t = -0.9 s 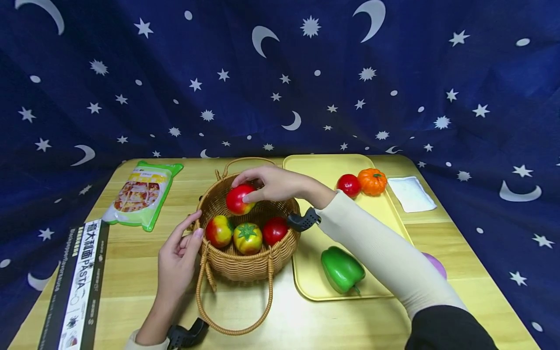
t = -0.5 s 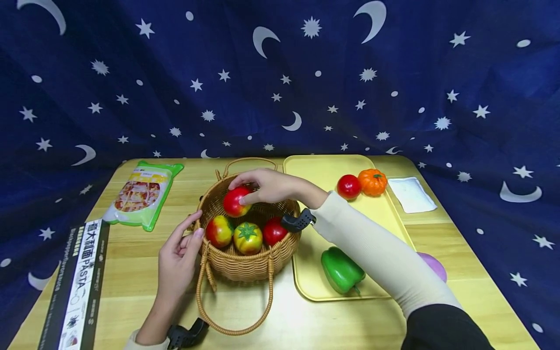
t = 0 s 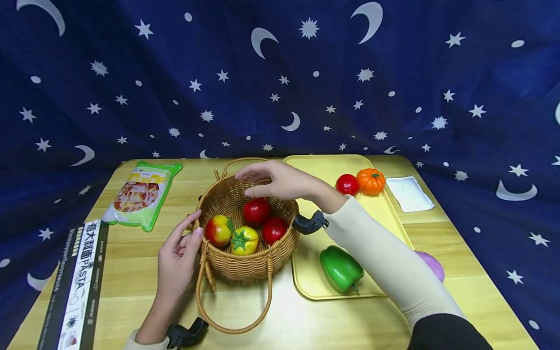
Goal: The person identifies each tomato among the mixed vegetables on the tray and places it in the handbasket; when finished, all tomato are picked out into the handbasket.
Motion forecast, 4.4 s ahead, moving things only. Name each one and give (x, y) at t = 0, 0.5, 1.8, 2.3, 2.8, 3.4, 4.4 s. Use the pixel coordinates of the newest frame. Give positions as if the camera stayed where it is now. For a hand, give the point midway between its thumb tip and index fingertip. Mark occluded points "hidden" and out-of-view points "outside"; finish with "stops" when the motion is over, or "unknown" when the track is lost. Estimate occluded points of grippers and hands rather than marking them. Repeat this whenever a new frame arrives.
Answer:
red tomato: (347, 186) hidden (347, 187) (345, 186) (340, 186) (339, 187) (336, 174)
right hand: (245, 187) (310, 173) (363, 177) (353, 181) (347, 185) (347, 184) (346, 172)

